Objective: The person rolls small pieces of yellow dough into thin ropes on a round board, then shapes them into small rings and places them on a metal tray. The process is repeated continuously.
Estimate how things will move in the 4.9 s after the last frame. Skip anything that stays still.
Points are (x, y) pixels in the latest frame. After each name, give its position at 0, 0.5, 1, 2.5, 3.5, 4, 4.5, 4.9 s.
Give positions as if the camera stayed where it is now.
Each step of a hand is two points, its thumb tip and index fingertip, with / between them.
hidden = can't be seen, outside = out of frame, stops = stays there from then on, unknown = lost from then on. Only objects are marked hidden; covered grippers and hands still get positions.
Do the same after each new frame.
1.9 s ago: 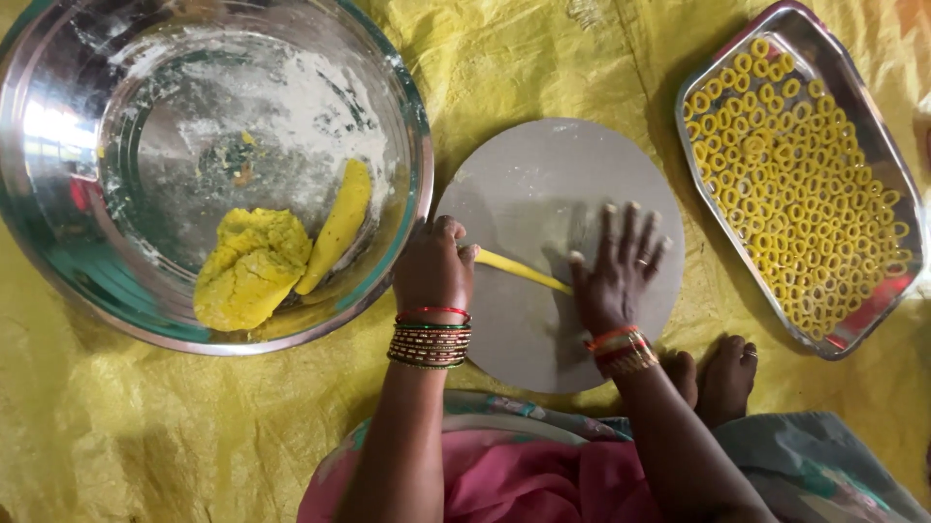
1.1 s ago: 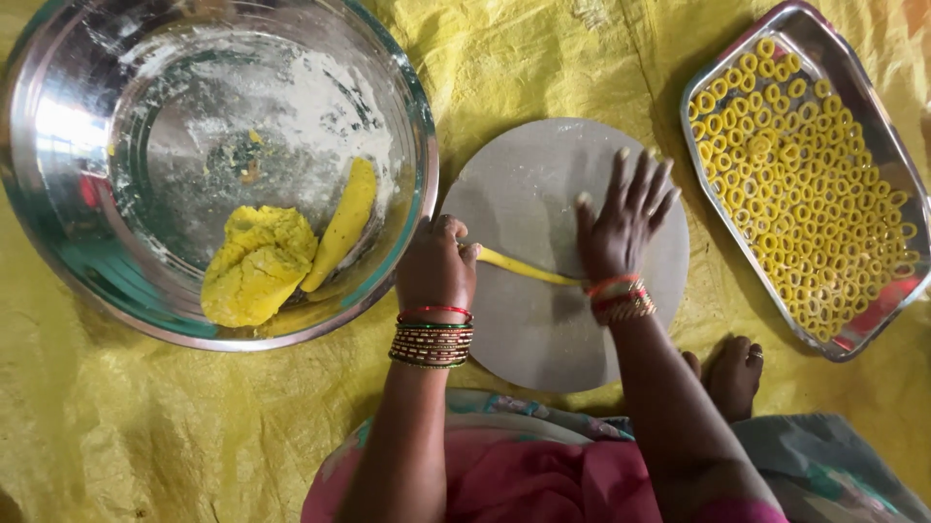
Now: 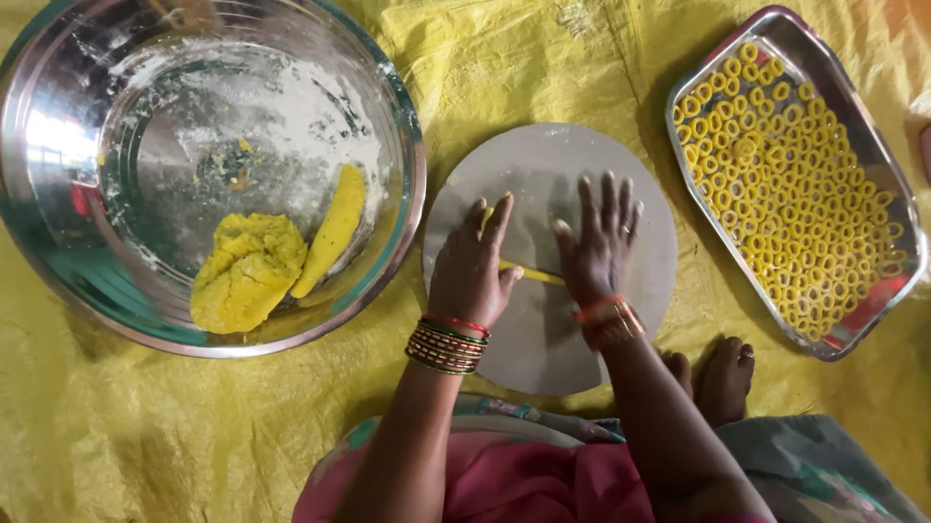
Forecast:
long thin yellow dough rope: (512, 269) (500, 257) (499, 267) (483, 258) (473, 253) (468, 246) stops
small yellow dough ring: hidden hidden hidden hidden (560, 262) (557, 271) (563, 273) (558, 282)
left hand: (519, 275)/(504, 195) (527, 268)/(528, 262) (521, 275)/(520, 267) (537, 308)/(543, 274) (552, 299)/(543, 286) (542, 270)/(537, 267) (550, 282)/(560, 254) (551, 271)/(549, 266)
right hand: (565, 220)/(591, 179) (610, 242)/(645, 208) (573, 248)/(607, 203) (588, 306)/(576, 280) (567, 279)/(559, 261) (560, 287)/(565, 275) (587, 279)/(568, 275) (575, 278)/(558, 281)

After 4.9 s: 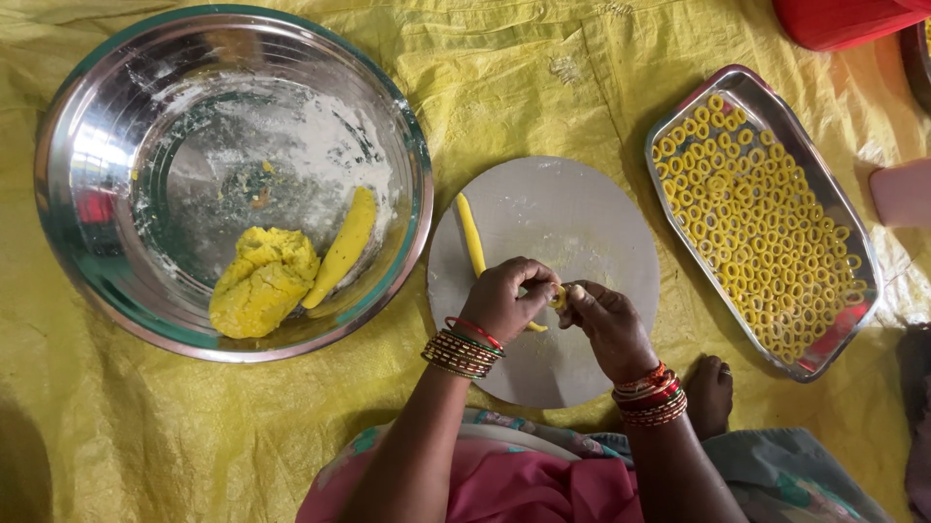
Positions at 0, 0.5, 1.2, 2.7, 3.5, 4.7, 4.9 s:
left hand: (552, 287)/(550, 282) (554, 285)/(550, 280) (551, 283)/(551, 277) (526, 276)/(520, 265) (488, 278)/(484, 274) (768, 411)/(739, 393) (757, 394)/(735, 384)
right hand: (574, 294)/(559, 299) (577, 288)/(557, 294) (561, 297)/(552, 290) (649, 229)/(642, 216) (783, 291)/(780, 274) (927, 416)/(860, 361) outside/(893, 407)

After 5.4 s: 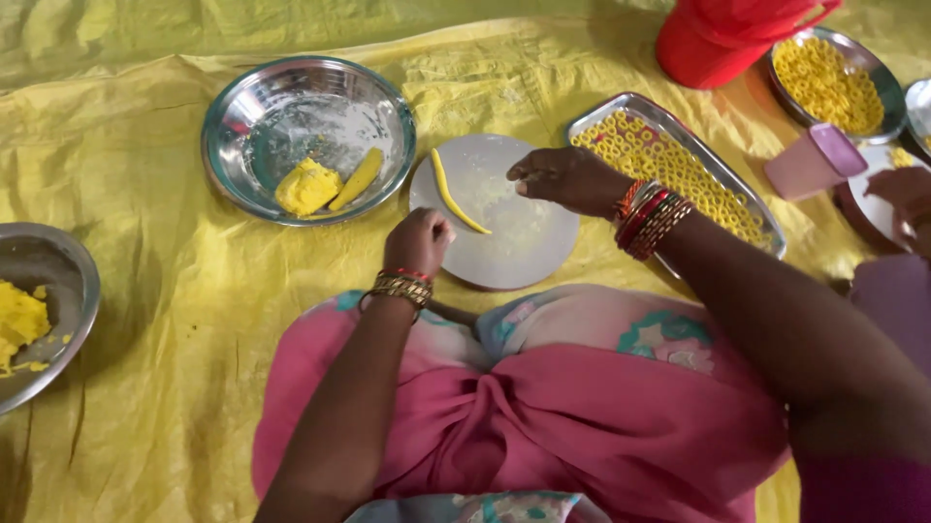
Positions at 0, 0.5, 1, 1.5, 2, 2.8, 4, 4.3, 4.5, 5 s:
long thin yellow dough rope: (448, 199) (448, 199) (448, 199) (424, 213) (441, 204) (421, 204) (411, 217) (412, 219) (411, 223) (414, 229)
left hand: (450, 230)/(443, 229) (415, 263)/(415, 269) (468, 217)/(447, 219) (428, 218)/(428, 223) (423, 238)/(421, 234) (424, 227)/(431, 213) (420, 230)/(422, 221) stops
right hand: (523, 191)/(515, 180) (498, 226)/(499, 213) (481, 260)/(481, 249) (453, 260)/(456, 241) (489, 224)/(490, 209) (459, 237)/(449, 221) (511, 227)/(541, 212) (483, 223)/(495, 197) (458, 245)/(456, 227) (482, 212)/(476, 204)

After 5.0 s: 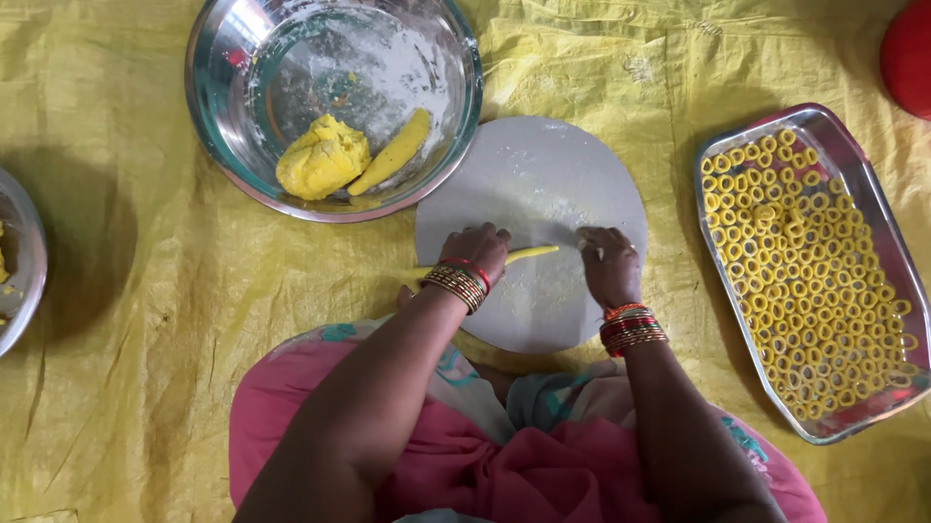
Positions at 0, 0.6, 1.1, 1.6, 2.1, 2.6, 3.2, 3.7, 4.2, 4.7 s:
long thin yellow dough rope: (492, 260) (488, 262) (478, 263) (486, 258) (485, 257) (485, 256) (478, 254) (484, 253) (492, 233) (522, 191)
left hand: (499, 253)/(498, 244) (487, 247)/(484, 253) (488, 250)/(481, 250) (489, 247)/(485, 249) (490, 248)/(486, 247) (491, 249)/(486, 251) (492, 236)/(489, 237) (497, 236)/(492, 233) (526, 240)/(525, 235) (524, 198)/(523, 190)
right hand: (586, 243)/(579, 230) (509, 228)/(527, 185) (513, 214)/(538, 172) (528, 197)/(553, 155) (532, 218)/(554, 173) (528, 213)/(548, 168) (513, 238)/(532, 191) (555, 259)/(559, 245) (556, 242)/(553, 231) (569, 230)/(565, 231)

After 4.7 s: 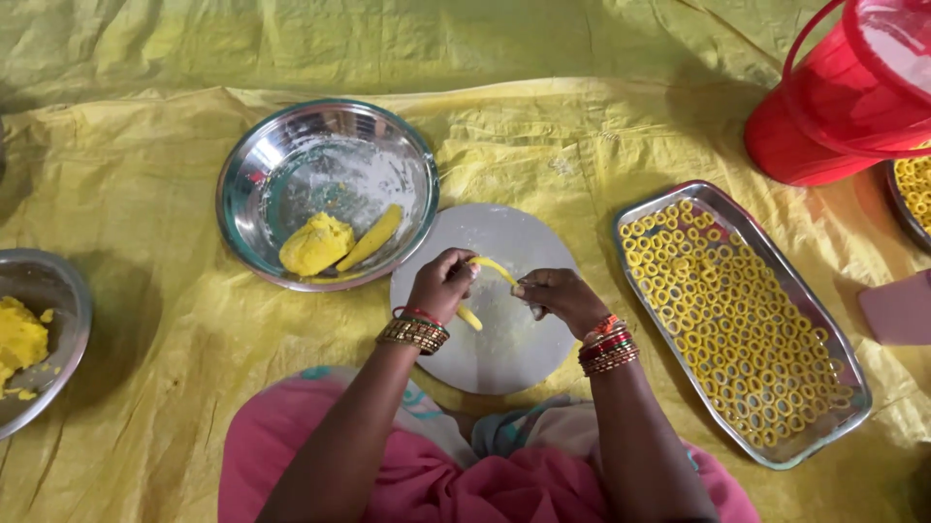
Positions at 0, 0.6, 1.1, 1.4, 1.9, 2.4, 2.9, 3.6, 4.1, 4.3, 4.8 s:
long thin yellow dough rope: (473, 263) (485, 289) stops
left hand: (476, 269)/(476, 263) (502, 299)/(501, 289) (506, 308)/(506, 288) (510, 313)/(504, 290) (506, 306)/(505, 295) (507, 307)/(506, 293) (511, 308)/(508, 287) (505, 299)/(506, 287) stops
right hand: (520, 292)/(519, 294) (538, 292)/(527, 300) (531, 291)/(526, 299) (529, 295)/(521, 300) (523, 302)/(517, 306) (521, 305)/(518, 309) (528, 299)/(523, 310) (534, 299)/(528, 308) (532, 311)/(533, 312) (539, 302)/(534, 311) (532, 278)/(518, 286)

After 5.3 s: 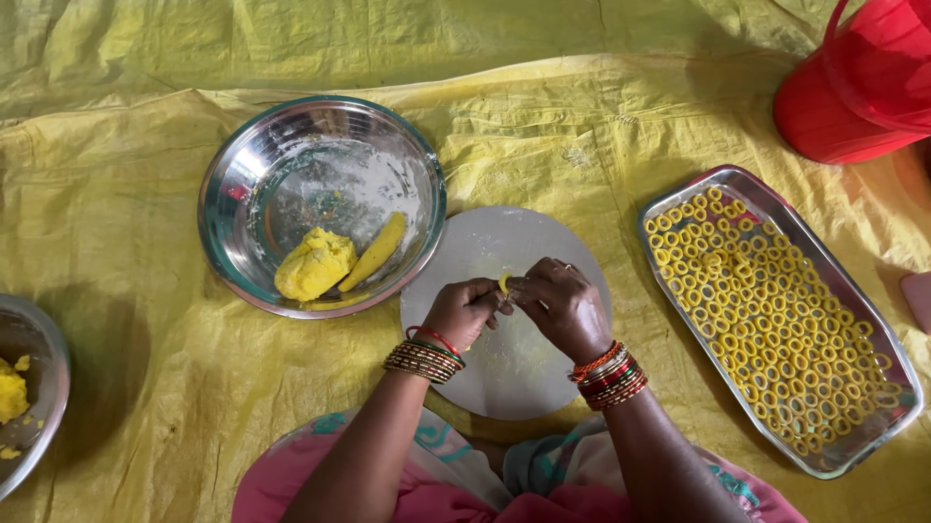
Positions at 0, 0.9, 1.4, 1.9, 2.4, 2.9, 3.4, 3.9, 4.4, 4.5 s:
small yellow dough ring: (505, 285) (509, 302) (512, 301) (517, 302) (524, 296) (525, 298) (522, 296) (522, 294) stops
right hand: (516, 297)/(514, 284) (519, 306)/(517, 304) (510, 317)/(514, 310) (528, 291)/(522, 307) (534, 289)/(525, 294) (539, 290)/(530, 296) (536, 292)/(528, 288) stops

